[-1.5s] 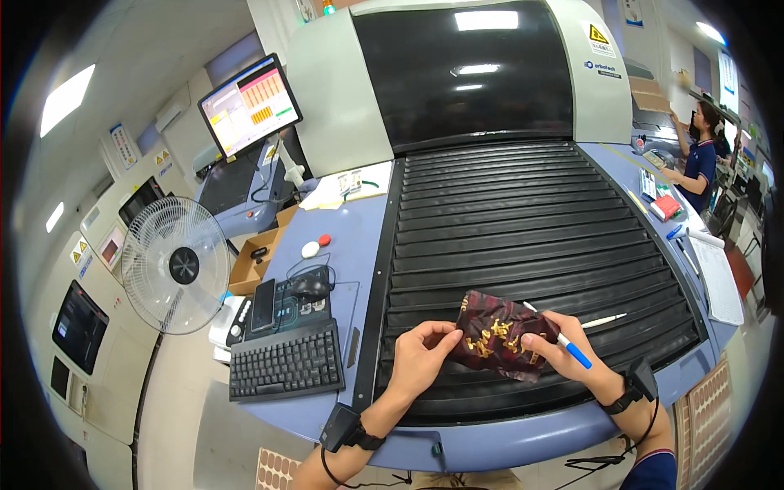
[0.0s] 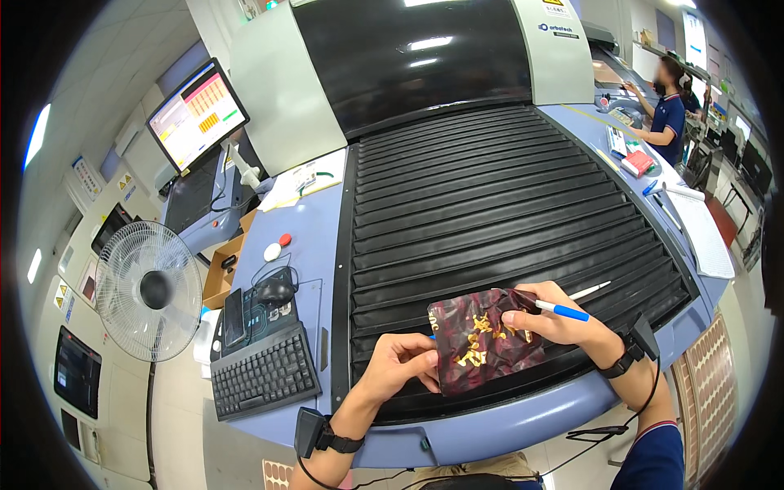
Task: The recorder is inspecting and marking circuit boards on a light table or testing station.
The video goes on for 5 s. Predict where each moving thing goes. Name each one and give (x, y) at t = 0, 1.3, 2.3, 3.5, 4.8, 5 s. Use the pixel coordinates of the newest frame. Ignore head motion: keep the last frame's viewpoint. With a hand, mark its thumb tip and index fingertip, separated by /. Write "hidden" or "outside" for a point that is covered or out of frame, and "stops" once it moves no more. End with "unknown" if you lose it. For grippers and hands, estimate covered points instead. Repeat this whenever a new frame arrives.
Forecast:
dark red snack pouch: (486, 338) (487, 324) (470, 353) (468, 348) (281, 236) (281, 236)
white pen with blue cap: (551, 306) (547, 302) (530, 318) (553, 305) (531, 271) (534, 274)
left hand: (434, 353)/(443, 356) (432, 340)/(439, 329) (461, 388)/(461, 359) (425, 398)/(400, 343) (376, 285)/(356, 271) (409, 302)/(383, 286)
right hand: (504, 318)/(513, 321) (507, 313)/(515, 314) (491, 342)/(497, 340) (506, 324)/(502, 321) (510, 280)/(512, 254) (517, 292)/(521, 262)

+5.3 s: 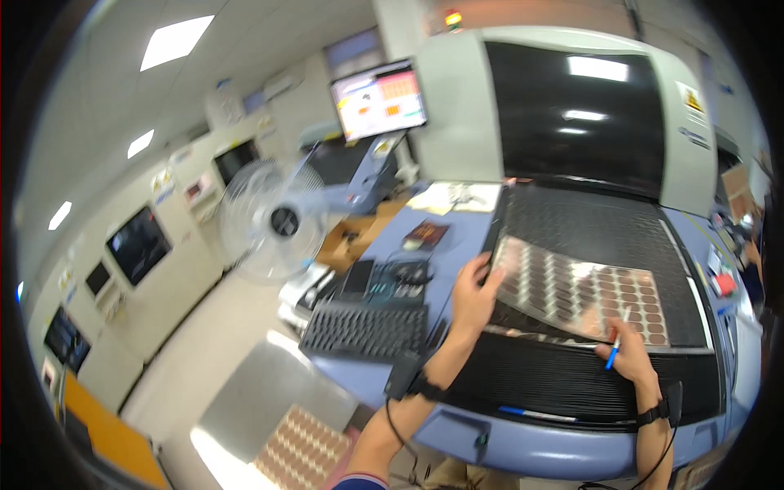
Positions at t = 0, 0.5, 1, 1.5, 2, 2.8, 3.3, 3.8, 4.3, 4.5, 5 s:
white pen with blue cap: (617, 341) (643, 428) (639, 420) (624, 443) (621, 446) (664, 436) (661, 430) (673, 439) hidden hidden hidden
copper circuit panel with oval pattern: (576, 294) (448, 360) (487, 375) (487, 376) (477, 378) (292, 373) (272, 474) (283, 467) stops
left hand: (501, 272)/(488, 256) (460, 415)/(445, 384) (399, 408)/(398, 399) (397, 394)/(386, 380) (393, 396)/(377, 374) (237, 449)/(244, 440) outside outside (335, 392)/(341, 392) (342, 372)/(349, 372) (369, 349)/(377, 348)
right hand: (598, 357)/(606, 328) (639, 420)/(643, 384) (607, 417)/(609, 416) (595, 430)/(599, 430) (592, 432)/(596, 431) (640, 427)/(639, 430) (636, 419)/(634, 422) (653, 428)/(651, 427) unknown

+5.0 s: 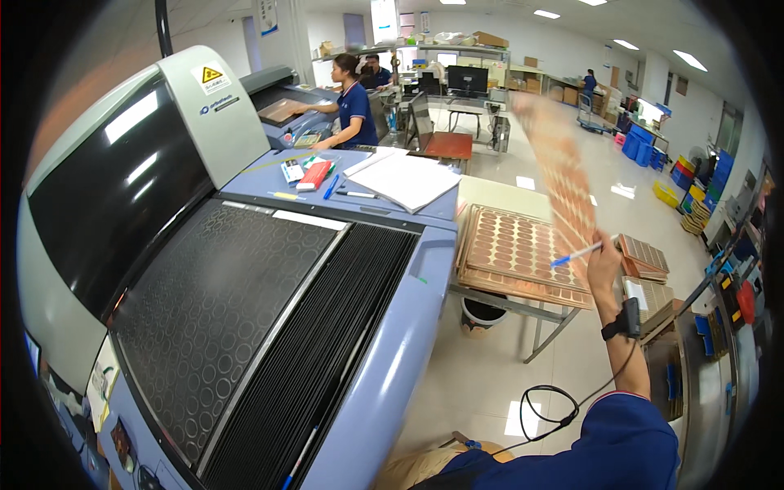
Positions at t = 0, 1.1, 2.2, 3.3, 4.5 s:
white pen with blue cap: (583, 251) (434, 294) (262, 372) (231, 411) (258, 388)
copper circuit panel with oval pattern: (564, 178) (203, 262) (205, 361) (176, 369) hidden
left hand: outside outside outside (213, 413)/(208, 402) (234, 417)/(227, 416)
right hand: (591, 244)/(593, 231) (357, 250)/(350, 247) (260, 394)/(244, 376) (226, 427)/(209, 416) (246, 397)/(239, 397)

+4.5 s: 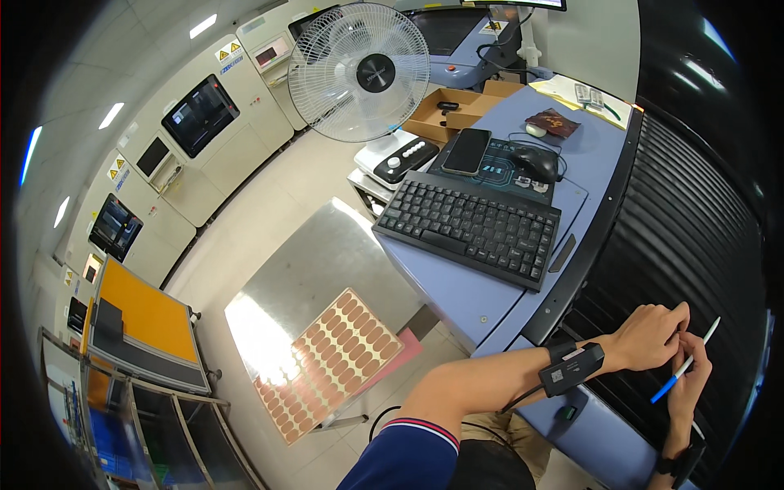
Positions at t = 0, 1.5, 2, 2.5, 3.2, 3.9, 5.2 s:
white pen with blue cap: (686, 363) (677, 361) (670, 361) (670, 364) (686, 363) (686, 354) (714, 337)
left hand: (672, 336)/(674, 327) (663, 338)/(665, 328) (657, 335)/(662, 327) (657, 339)/(660, 330) (674, 334)/(675, 325) (669, 333)/(670, 324) (647, 271)/(642, 266)
right hand: (679, 345)/(680, 336) (668, 347)/(669, 340) (658, 352)/(664, 338) (659, 355)/(664, 342) (678, 349)/(678, 341) (677, 339)/(676, 335) (706, 329)/(717, 313)

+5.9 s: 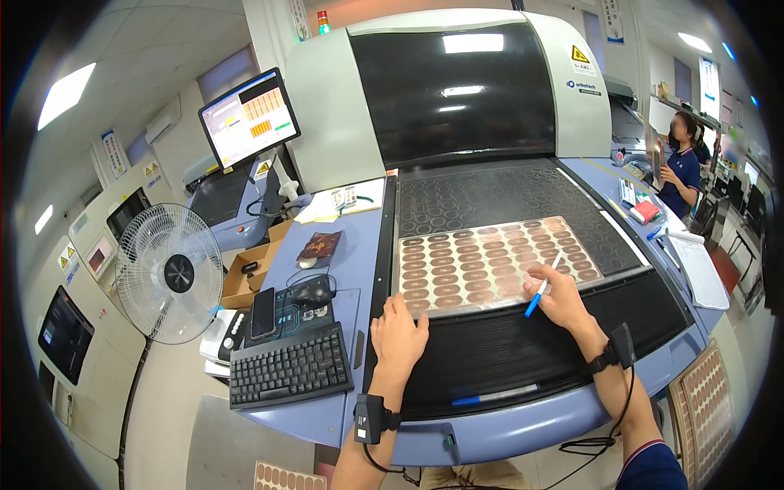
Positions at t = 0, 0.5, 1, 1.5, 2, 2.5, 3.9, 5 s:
white pen with blue cap: (543, 284) (545, 275) (561, 283) (537, 308) (535, 319) (531, 320) (528, 348) (524, 354)
copper circuit panel with oval pattern: (495, 263) (514, 249) (511, 243) (497, 271) (506, 271) (514, 270) hidden hidden
left hand: (422, 317)/(396, 295) (393, 286)/(381, 273) (451, 318)/(429, 292) (436, 330)/(406, 314) (421, 336)/(395, 324) (281, 400)/(262, 388) (498, 348)/(497, 341) (500, 356)/(498, 352)
right hand: (528, 286)/(532, 269) (532, 267)/(532, 264) (533, 284)/(523, 292) (524, 312)/(528, 297) (520, 327)/(527, 312) (517, 329)/(527, 313) (509, 355)/(505, 343) (508, 359)/(515, 353)

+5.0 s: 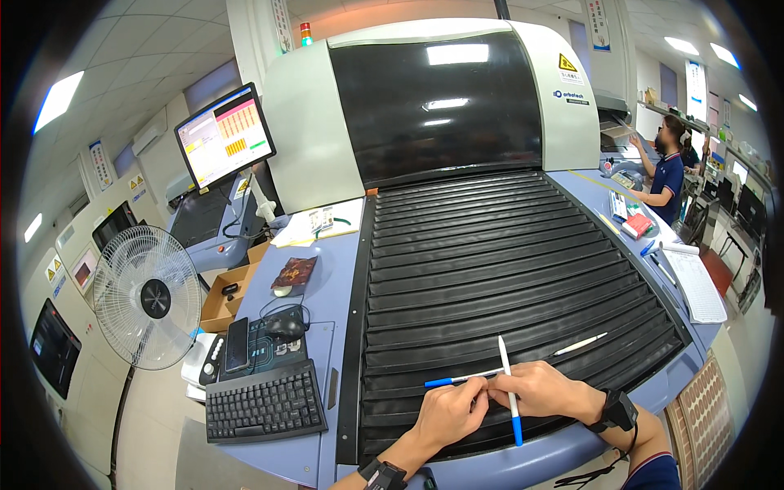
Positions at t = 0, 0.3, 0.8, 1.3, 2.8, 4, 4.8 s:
white pen with blue cap: (510, 391) (509, 390) (509, 390) (508, 391) (531, 374) (537, 360) (565, 305)
left hand: (485, 393)/(482, 390) (484, 393)/(481, 389) (484, 394)/(483, 390) (484, 395)/(482, 389) (495, 381)/(491, 376) (485, 363)/(477, 360) (427, 331)/(397, 313)
right hand: (492, 396)/(501, 390) (491, 397)/(500, 390) (492, 396)/(499, 391) (492, 397)/(500, 390) (511, 375)/(510, 370) (515, 358)/(513, 357) (545, 301)/(542, 295)

